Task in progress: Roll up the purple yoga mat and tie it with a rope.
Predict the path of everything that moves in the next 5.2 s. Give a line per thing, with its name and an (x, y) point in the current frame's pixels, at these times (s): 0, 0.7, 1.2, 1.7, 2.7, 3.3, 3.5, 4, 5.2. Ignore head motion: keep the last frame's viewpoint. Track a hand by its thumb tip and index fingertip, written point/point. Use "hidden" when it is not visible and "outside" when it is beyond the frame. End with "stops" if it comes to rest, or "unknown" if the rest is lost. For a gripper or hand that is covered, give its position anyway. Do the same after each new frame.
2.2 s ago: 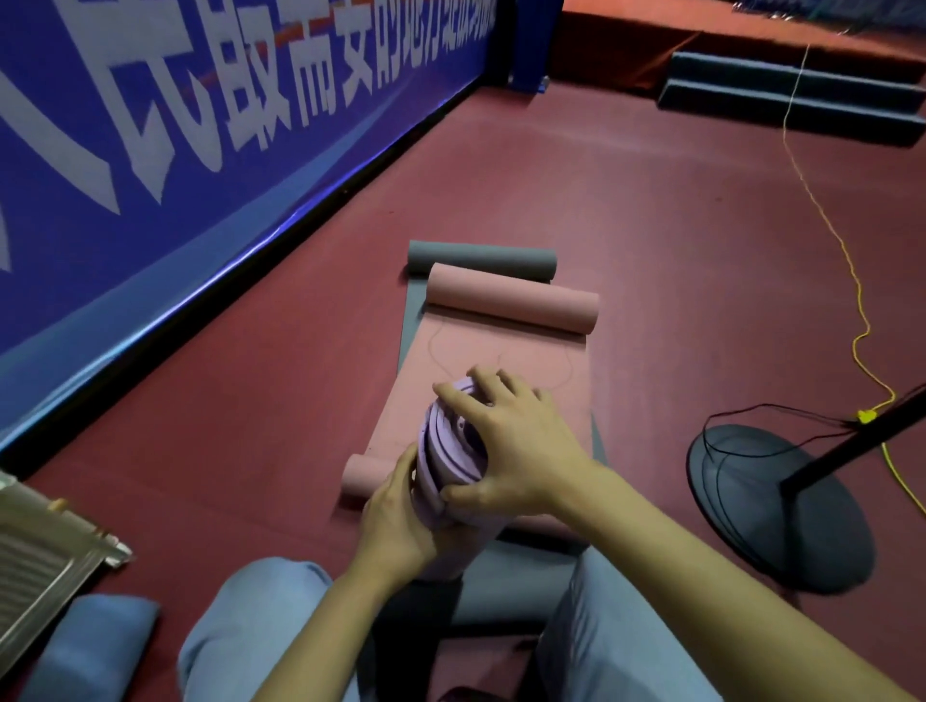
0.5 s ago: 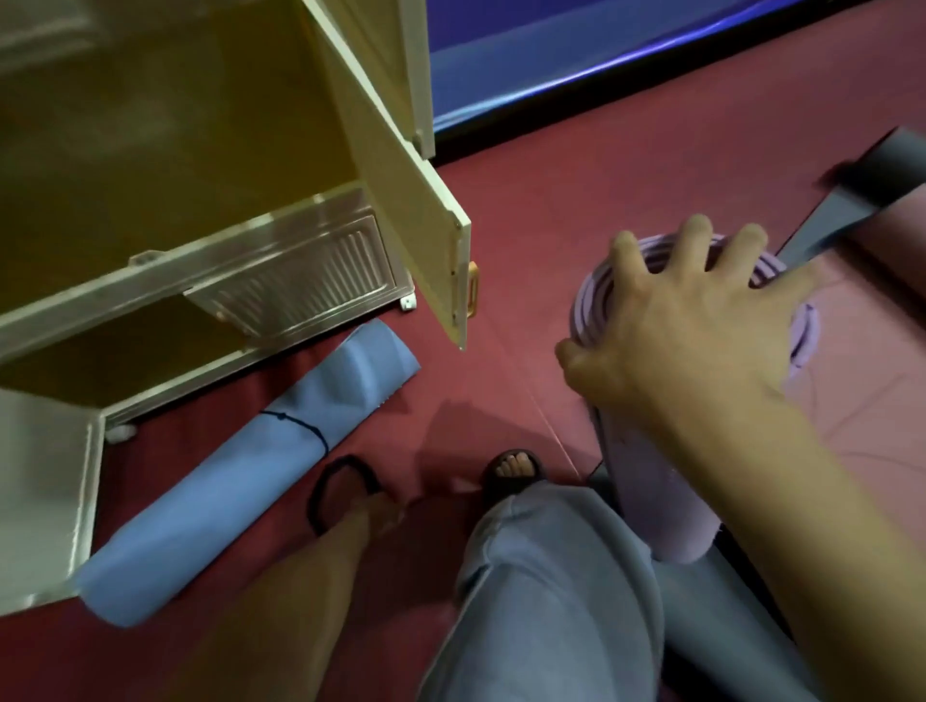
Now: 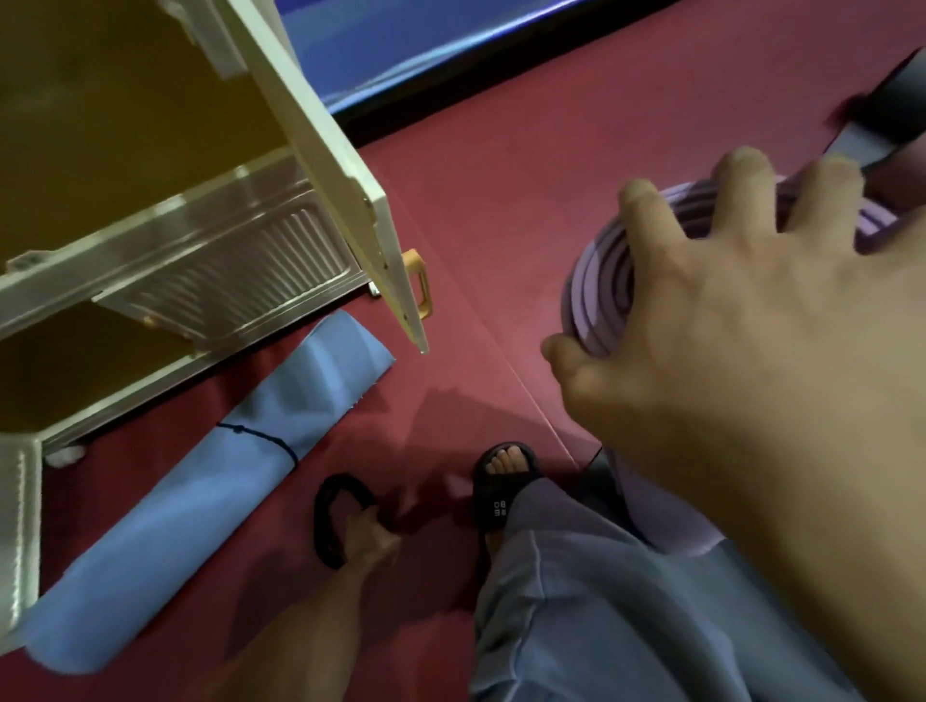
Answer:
purple yoga mat: (707, 473) (750, 516) outside outside (863, 613) (863, 613) (863, 613) (863, 613) hidden
black rope loop: (303, 601) (388, 645) hidden hidden outside outside outside outside hidden

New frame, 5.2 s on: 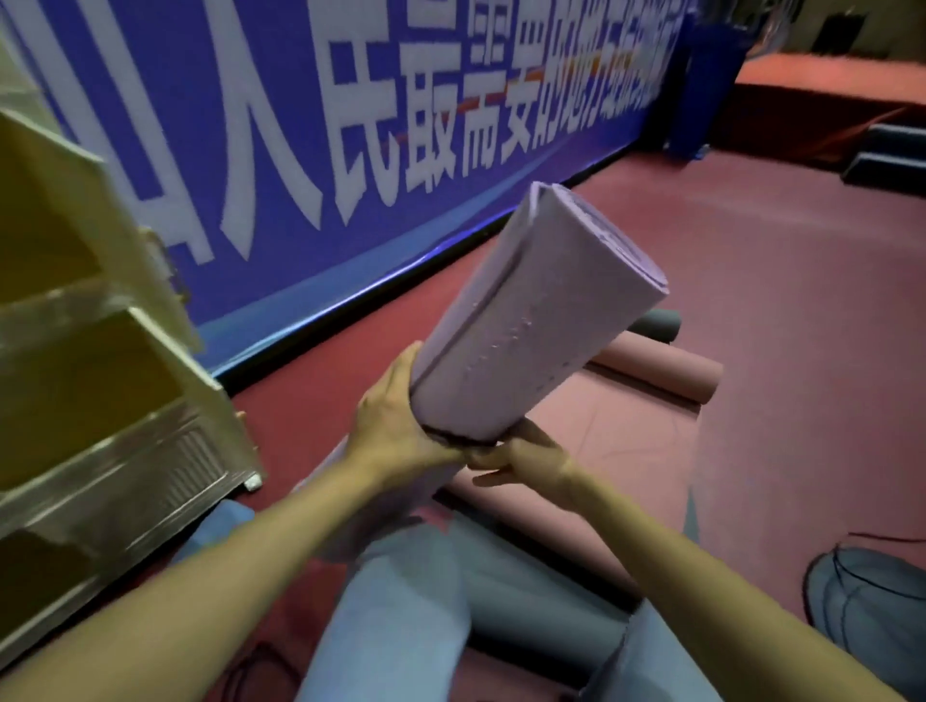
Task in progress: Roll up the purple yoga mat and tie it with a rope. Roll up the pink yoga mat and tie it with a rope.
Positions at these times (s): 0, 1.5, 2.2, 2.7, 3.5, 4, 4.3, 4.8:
purple yoga mat: (477, 369) (120, 631) (352, 680) stops
black rope loop: (460, 439) (212, 595) (229, 633) stops
pink yoga mat: (622, 434) (622, 434) (622, 434) (594, 422) (585, 446) (602, 428) (599, 436) (613, 454)
left hand: (482, 454)/(423, 341) (185, 597)/(184, 589) (521, 516)/(512, 511) (527, 549)/(524, 530) (495, 554)/(497, 527) (555, 500)/(546, 492) (511, 485)/(512, 482) (523, 484)/(505, 463)
right hand: (470, 468)/(471, 442) (402, 513)/(412, 516) (575, 529)/(587, 538) (589, 521)/(596, 536) (605, 525)/(608, 539) (635, 540)/(628, 492) (641, 550)/(641, 519) (788, 616)/(771, 583)

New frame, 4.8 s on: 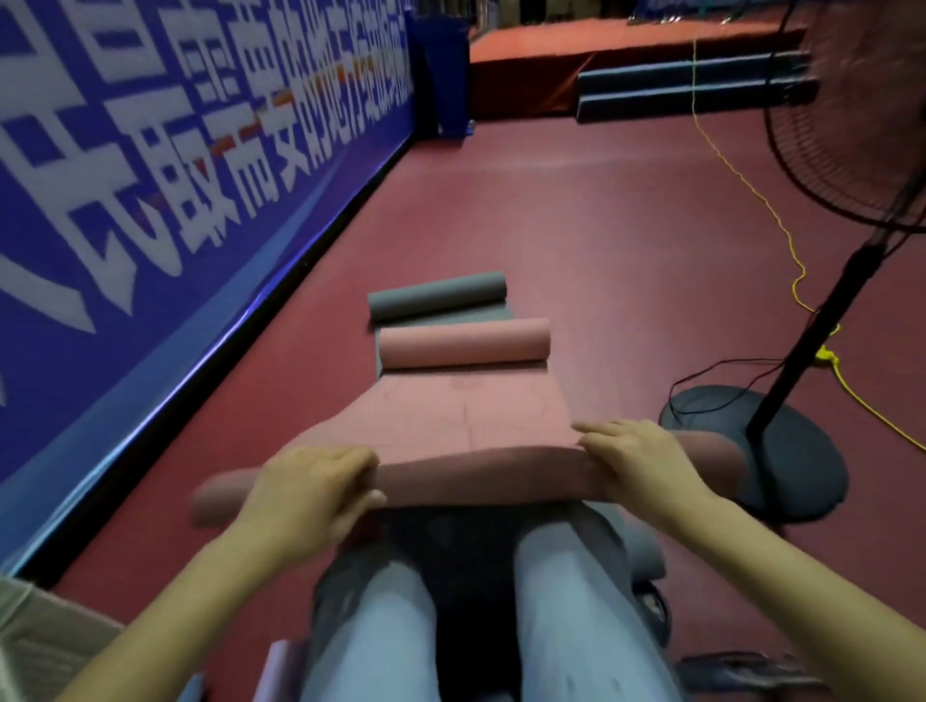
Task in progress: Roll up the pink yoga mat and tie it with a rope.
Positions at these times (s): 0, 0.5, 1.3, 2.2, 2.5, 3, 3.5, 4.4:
pink yoga mat: (466, 420) (477, 494) (485, 515) (486, 526) (482, 526) (482, 519) (483, 512) (483, 524)
left hand: (377, 494)/(355, 485) (348, 650)/(335, 639) (380, 621)/(360, 624) (396, 675)/(373, 647) (375, 631)/(366, 647) (387, 614)/(361, 631) (401, 642)/(378, 629) (396, 623)/(367, 662)
right hand: (612, 477)/(592, 461) (603, 618)/(628, 611) (643, 614)/(625, 607) (624, 635)/(615, 623) (610, 591)/(604, 609) (592, 581)/(600, 596) (589, 626)/(605, 599) (609, 629)/(630, 632)

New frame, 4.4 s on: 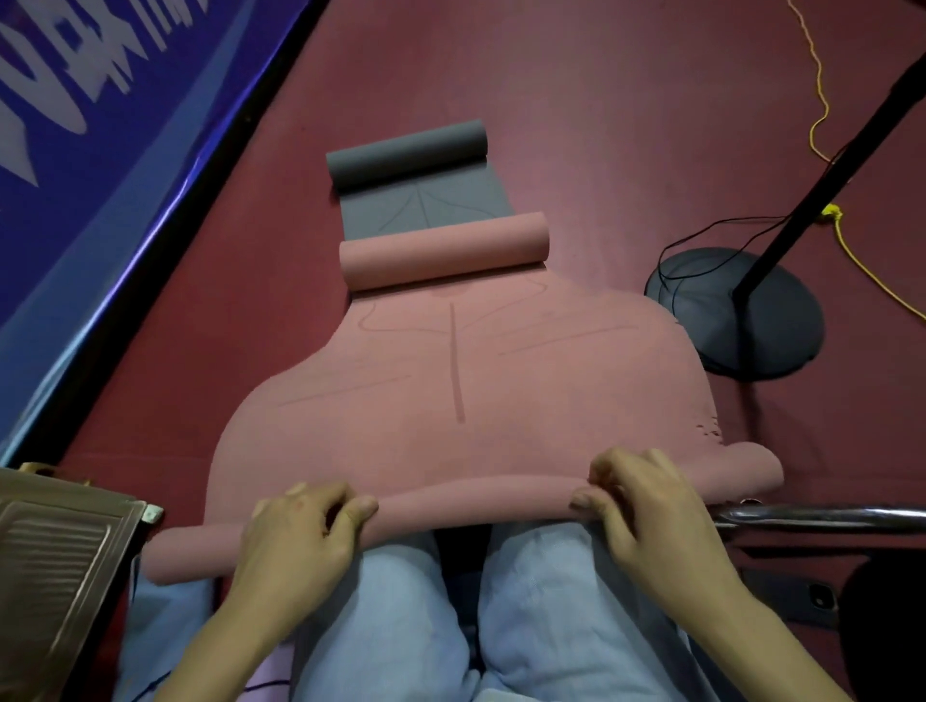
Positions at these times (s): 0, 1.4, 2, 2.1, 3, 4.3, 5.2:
pink yoga mat: (457, 398) (449, 394) (449, 430) (448, 430) (445, 411) (446, 400) (442, 382)
left hand: (366, 497)/(340, 532) (380, 452)/(364, 475) (376, 497)/(344, 526) (378, 484)/(347, 495) (375, 480)/(361, 475) (395, 496)/(362, 474) (371, 435)/(356, 411)
right hand: (581, 491)/(602, 493) (575, 418)/(572, 432) (575, 486)/(583, 493) (571, 480)/(586, 492) (553, 430)/(575, 426) (530, 433)/(566, 441) (529, 409)/(546, 402)

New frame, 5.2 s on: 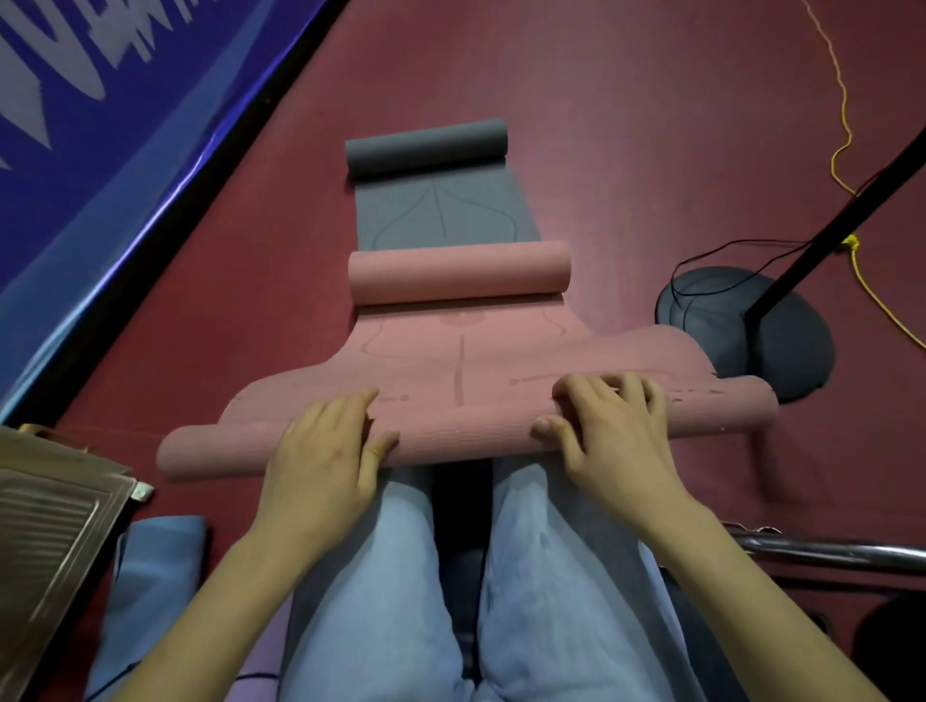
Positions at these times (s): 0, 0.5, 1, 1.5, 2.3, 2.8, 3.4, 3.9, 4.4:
pink yoga mat: (460, 384) (464, 378) (465, 374) (464, 415) (461, 391) (465, 379) (460, 387) (462, 431) (459, 411)
left hand: (384, 432)/(368, 406) (395, 464)/(374, 416) (420, 447)/(390, 397) (388, 504)/(377, 472) (395, 484)/(397, 430) (413, 453)/(404, 412) (392, 450)/(400, 417) (383, 538)/(398, 501) (405, 521)/(405, 440)
right hand: (548, 419)/(565, 413) (545, 398)/(565, 401) (500, 435)/(537, 372) (532, 503)/(570, 449) (520, 472)/(537, 391) (524, 466)/(535, 393) (543, 465)/(532, 411) (571, 544)/(546, 477) (531, 476)/(515, 422)

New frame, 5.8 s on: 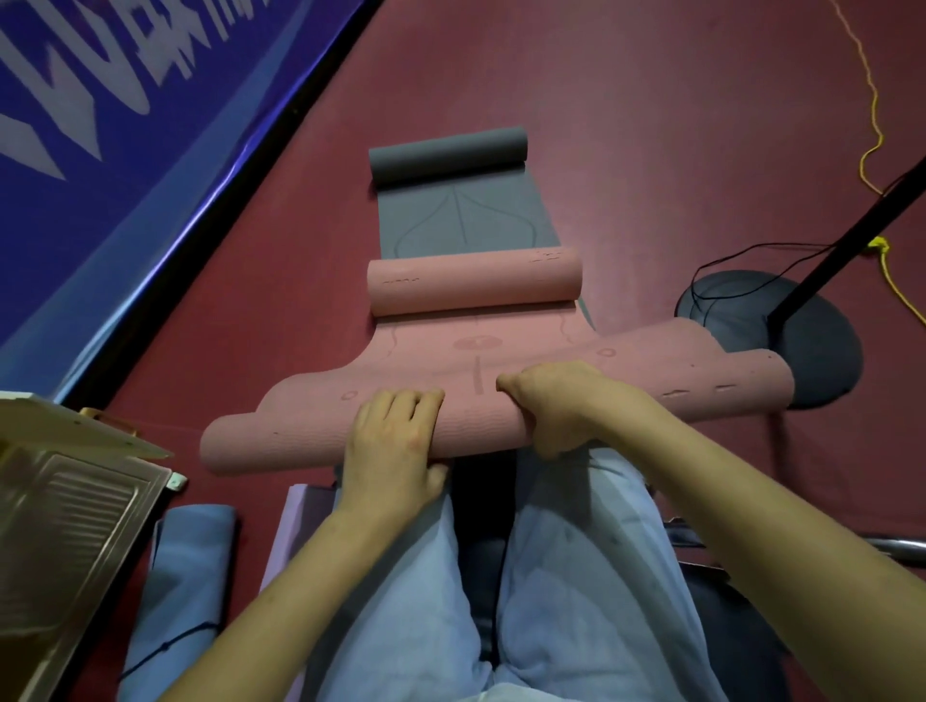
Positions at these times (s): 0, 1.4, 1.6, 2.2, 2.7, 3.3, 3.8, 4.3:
pink yoga mat: (477, 384) (481, 363) (479, 357) (475, 364) (487, 434) (481, 406) (476, 400) (478, 385)
left hand: (432, 476)/(427, 403) (456, 430)/(441, 365) (460, 429)/(434, 371) (439, 429)/(439, 375) (431, 504)/(448, 461) (452, 485)/(453, 411) (452, 534)/(433, 437) (458, 450)/(455, 399)
right hand: (546, 438)/(507, 399) (529, 407)/(502, 359) (526, 410)/(499, 362) (518, 411)/(506, 373) (558, 512)/(532, 456) (537, 469)/(513, 419) (530, 462)/(508, 409) (527, 449)/(507, 379)

